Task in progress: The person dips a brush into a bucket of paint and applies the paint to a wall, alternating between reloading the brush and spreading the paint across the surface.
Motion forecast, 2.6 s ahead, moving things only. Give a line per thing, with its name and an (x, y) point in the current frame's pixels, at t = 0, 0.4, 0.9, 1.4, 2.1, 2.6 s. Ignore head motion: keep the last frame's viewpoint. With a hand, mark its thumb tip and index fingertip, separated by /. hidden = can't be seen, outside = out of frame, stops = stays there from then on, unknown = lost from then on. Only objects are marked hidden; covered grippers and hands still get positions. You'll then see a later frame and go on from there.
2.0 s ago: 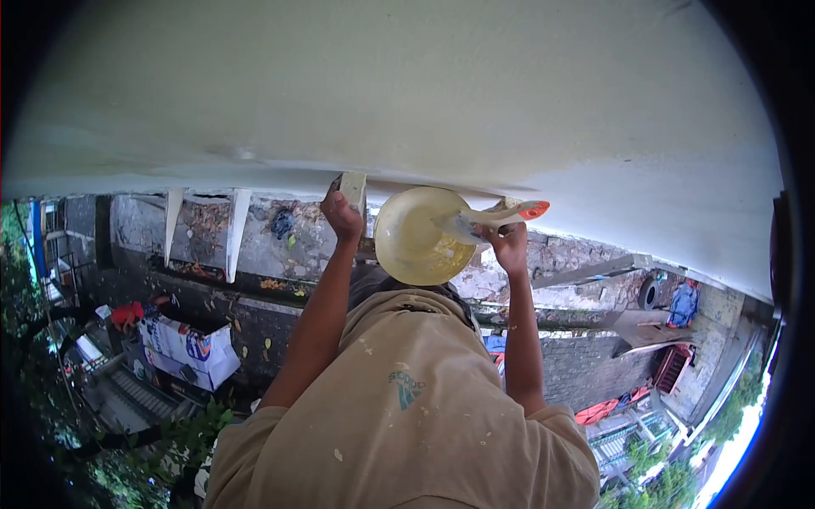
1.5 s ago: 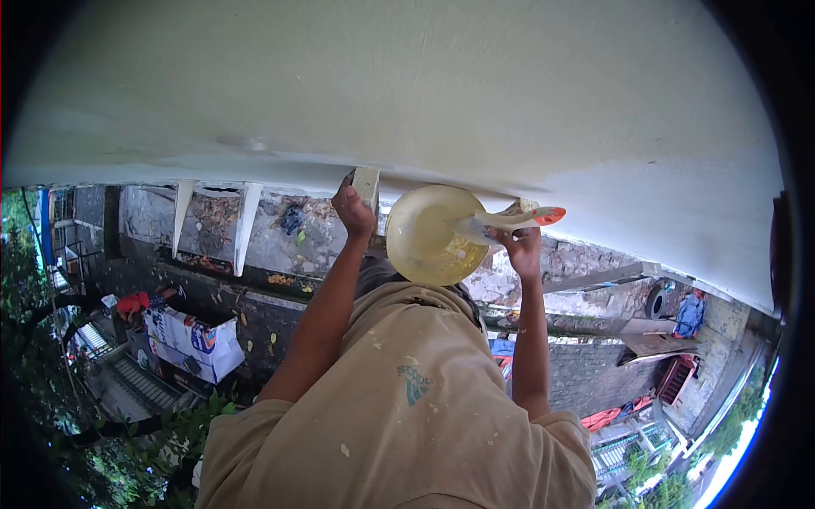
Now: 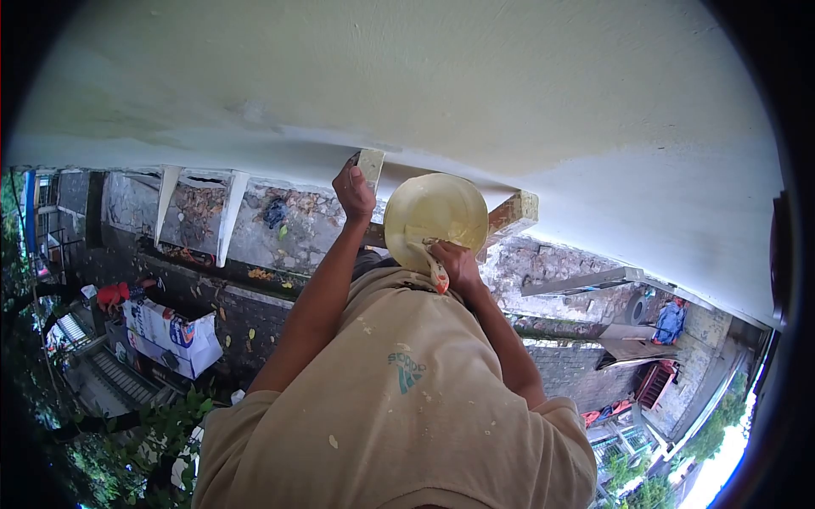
wide paint brush with orange-tipped handle: (430, 258) (469, 230) (453, 224) (420, 244) (489, 232) (485, 228)
right hand: (433, 264)/(434, 254) (461, 235)/(469, 228) (446, 232)/(451, 221) (426, 247)/(427, 241) (496, 236)/(493, 228) (476, 230)/(482, 226)

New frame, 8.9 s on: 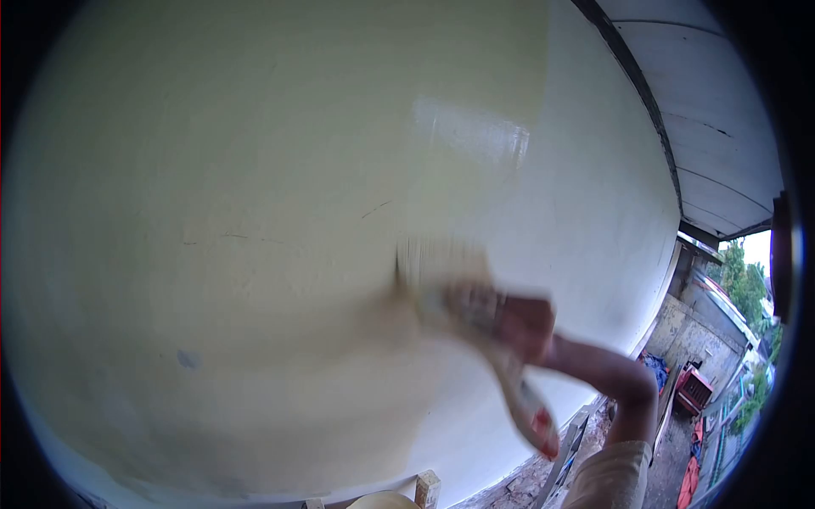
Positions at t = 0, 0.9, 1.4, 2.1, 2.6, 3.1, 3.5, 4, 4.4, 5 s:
wide paint brush with orange-tipped handle: (471, 324) (460, 394) (518, 281) (565, 122) (521, 361) (558, 163) (442, 475) (399, 508) (399, 507) outside
right hand: (474, 326)/(457, 286) (449, 386)/(430, 359) unknown

